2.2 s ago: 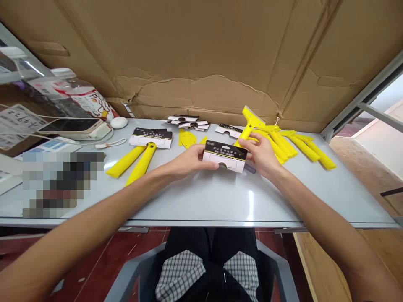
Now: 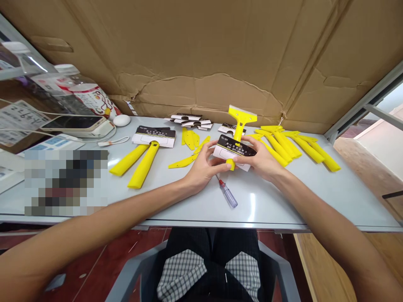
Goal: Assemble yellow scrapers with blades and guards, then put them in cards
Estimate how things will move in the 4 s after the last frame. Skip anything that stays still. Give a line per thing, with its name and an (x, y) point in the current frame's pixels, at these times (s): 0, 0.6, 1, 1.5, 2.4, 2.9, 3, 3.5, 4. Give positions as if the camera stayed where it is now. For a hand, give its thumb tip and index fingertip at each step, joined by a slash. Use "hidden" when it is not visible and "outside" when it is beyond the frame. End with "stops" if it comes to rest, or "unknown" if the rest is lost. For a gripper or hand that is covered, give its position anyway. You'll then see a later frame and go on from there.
yellow scraper with blade: (238, 134) (245, 131) (241, 134) (238, 136) (237, 152) (238, 161) (238, 161) (223, 178) (220, 178)
black and white packaging card: (234, 152) (241, 146) (237, 150) (233, 151) (246, 137) (252, 134) (252, 134) (235, 145) (228, 145)
small clear-handled screwdriver: (227, 192) (229, 192) (222, 172) (242, 158) stops
left hand: (233, 165)/(220, 143) (228, 193)/(228, 190) (221, 165)/(223, 169) (231, 165)/(220, 175) (232, 177)/(227, 183) (226, 195)/(218, 200) (226, 197)/(218, 201) (231, 160)/(232, 167) (229, 155)/(228, 160)
right hand: (232, 159)/(236, 138) (239, 153)/(244, 134) (234, 157)/(239, 138) (231, 161)/(236, 138) (244, 142)/(254, 132) (252, 133)/(261, 131) (252, 132)/(260, 131) (236, 148)/(241, 142) (235, 142)/(241, 139)

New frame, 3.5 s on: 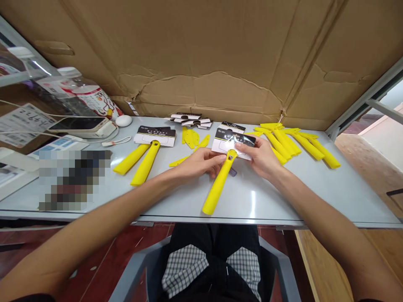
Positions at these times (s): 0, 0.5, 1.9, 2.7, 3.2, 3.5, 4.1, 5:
yellow scraper with blade: (222, 175) (219, 176) (230, 179) (225, 180) (225, 180) (225, 180) (225, 180) (214, 179)
black and white packaging card: (234, 143) (227, 143) (224, 152) (220, 155) (220, 155) (220, 155) (220, 155) (217, 147)
left hand: (229, 158)/(231, 165) (228, 153)/(227, 158) (214, 151)/(207, 169) (211, 171)/(215, 160) (210, 179)/(212, 169) (213, 187)/(212, 170) (210, 176)/(216, 173) (219, 168)/(218, 154)
right hand: (234, 146)/(239, 140) (233, 141)/(240, 137) (229, 185)/(226, 167) (232, 174)/(229, 169) (233, 184)/(232, 168) (234, 185)/(232, 168) (241, 179)/(233, 168) (238, 184)/(230, 174)

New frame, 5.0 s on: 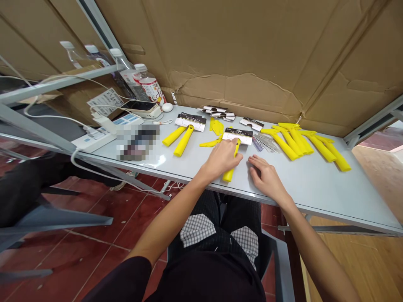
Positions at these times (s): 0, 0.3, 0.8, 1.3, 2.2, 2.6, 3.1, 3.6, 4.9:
yellow scraper with blade: (232, 162) (196, 136) (181, 136) (184, 134) (179, 136) stops
black and white packaging card: (238, 136) (203, 115) (193, 119) (191, 118) stops
yellow scraper handle: (283, 145) (283, 145) (283, 145) (283, 145) (283, 145) (283, 145) (286, 143) (248, 144) (239, 155)
left hand: (237, 153)/(238, 143) (204, 130)/(204, 121) (189, 130)/(188, 120) (194, 135)/(190, 125) (227, 127)/(229, 123) (230, 129)/(230, 131) (229, 128)/(231, 132) (241, 128)/(242, 135) (244, 143)/(244, 142)
right hand: (251, 169)/(245, 160) (251, 169)/(245, 161) (250, 171)/(245, 162) (248, 172)/(245, 165) (275, 131)/(273, 132) (283, 137)/(290, 140) (281, 141)/(284, 141) (243, 148)/(252, 144) (268, 130)/(265, 131)

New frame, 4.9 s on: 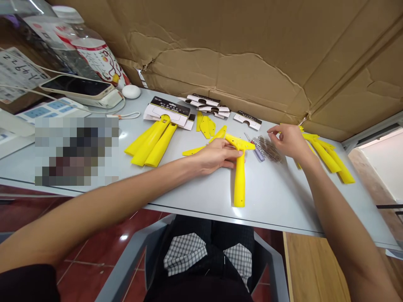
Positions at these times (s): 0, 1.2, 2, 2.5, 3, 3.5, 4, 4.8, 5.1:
yellow scraper handle: (240, 170) (233, 178) (233, 179) (233, 178) (232, 183) (232, 183) stops
metal scraper blade: hidden (268, 145) (267, 144) (269, 141) (245, 147) (243, 149) (248, 145) (239, 149) (239, 150)
left hand: (247, 154)/(245, 152) (242, 161)/(243, 155) (243, 161)/(243, 155) (243, 161)/(243, 155) (245, 165)/(246, 159) (244, 166)/(246, 160) (244, 167)/(246, 161) (245, 169)/(245, 164) (246, 170)/(246, 164)
right hand: (271, 134)/(267, 134) (276, 146)/(272, 148) (275, 145)/(273, 146) (278, 143)/(274, 144) (252, 152)/(250, 152) (250, 153)/(247, 154) (253, 150)/(249, 148) (248, 155)/(244, 154) (248, 157)/(244, 155)

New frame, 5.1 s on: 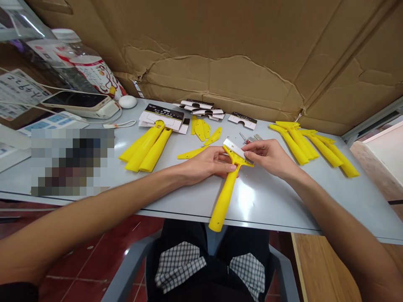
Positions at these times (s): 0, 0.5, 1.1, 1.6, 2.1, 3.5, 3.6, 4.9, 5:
yellow scraper handle: (227, 186) (232, 191) (241, 188) (239, 186) (238, 187) (243, 181) (243, 181) (241, 182) (240, 183)
yellow plastic blade guard: (190, 154) (190, 154) (190, 154) hidden hidden (208, 139) (207, 138) (221, 137) (223, 137)
left hand: (241, 168)/(242, 163) (232, 151)/(229, 158) (230, 151)/(232, 148) (226, 149)/(223, 140) (227, 151)/(225, 142) (205, 137)/(211, 137) (208, 133)/(214, 131) (225, 138)/(226, 136) (222, 134)/(222, 136)
right hand: (243, 156)/(239, 154) (240, 157)/(238, 156) (246, 154)/(246, 152) (242, 152)/(246, 149) (244, 155)/(245, 151) (248, 151)/(249, 147) stops

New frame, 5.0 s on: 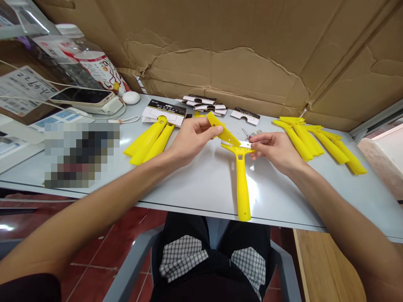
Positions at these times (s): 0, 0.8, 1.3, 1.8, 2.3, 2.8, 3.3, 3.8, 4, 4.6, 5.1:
yellow plastic blade guard: (224, 131) (238, 143) (239, 147) (239, 147) (239, 148) (240, 149) (239, 149) stops
left hand: (224, 129)/(224, 132) (233, 137)/(230, 142) (232, 141)/(230, 146) (231, 142)/(230, 143) (233, 142)/(230, 145) (233, 147)/(230, 148) (232, 146)/(230, 147) (230, 144)/(229, 136) (230, 141)/(231, 142) (229, 141)/(229, 148) (229, 142)/(229, 148)
right hand: (249, 146)/(250, 144) (248, 146)/(251, 142) (248, 146)/(249, 143) (249, 145)/(247, 143) (249, 145)/(247, 144) (247, 144)/(246, 145) (247, 139)/(247, 144) (246, 145)/(247, 142) (247, 144)/(249, 141) (248, 142)/(250, 139) (262, 135)/(259, 137)

